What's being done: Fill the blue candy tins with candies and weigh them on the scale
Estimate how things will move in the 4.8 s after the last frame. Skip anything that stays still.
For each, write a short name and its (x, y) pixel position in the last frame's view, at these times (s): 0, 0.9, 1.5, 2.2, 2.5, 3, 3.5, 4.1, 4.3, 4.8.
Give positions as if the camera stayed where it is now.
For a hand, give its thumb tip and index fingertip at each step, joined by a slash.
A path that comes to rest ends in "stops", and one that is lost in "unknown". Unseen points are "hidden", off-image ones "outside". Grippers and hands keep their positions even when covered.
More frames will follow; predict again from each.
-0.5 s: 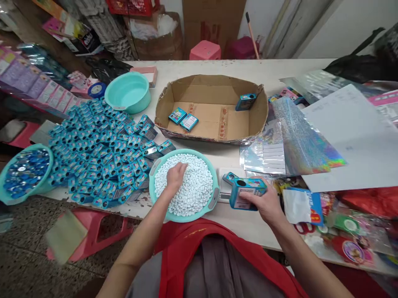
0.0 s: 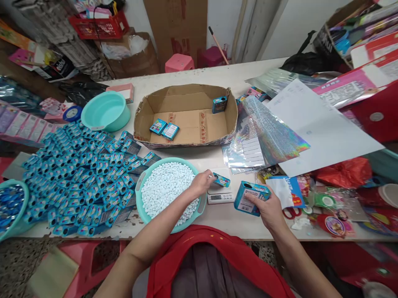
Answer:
blue candy tin: (221, 180) (221, 180) (217, 178) (202, 170) (118, 225) (124, 217) stops
blue candy tin: (251, 199) (257, 197) (257, 198) (246, 192) (242, 189) (216, 185) (198, 185) (178, 190) (178, 188) (176, 185)
left hand: (213, 178)/(213, 179) (211, 175)/(209, 178) (227, 183)/(225, 183) (196, 179)/(193, 180) (112, 231)/(113, 236) (147, 200)/(151, 196) (174, 180)/(173, 182) (153, 175)/(156, 177) (152, 174)/(151, 173) (148, 168)/(155, 173)

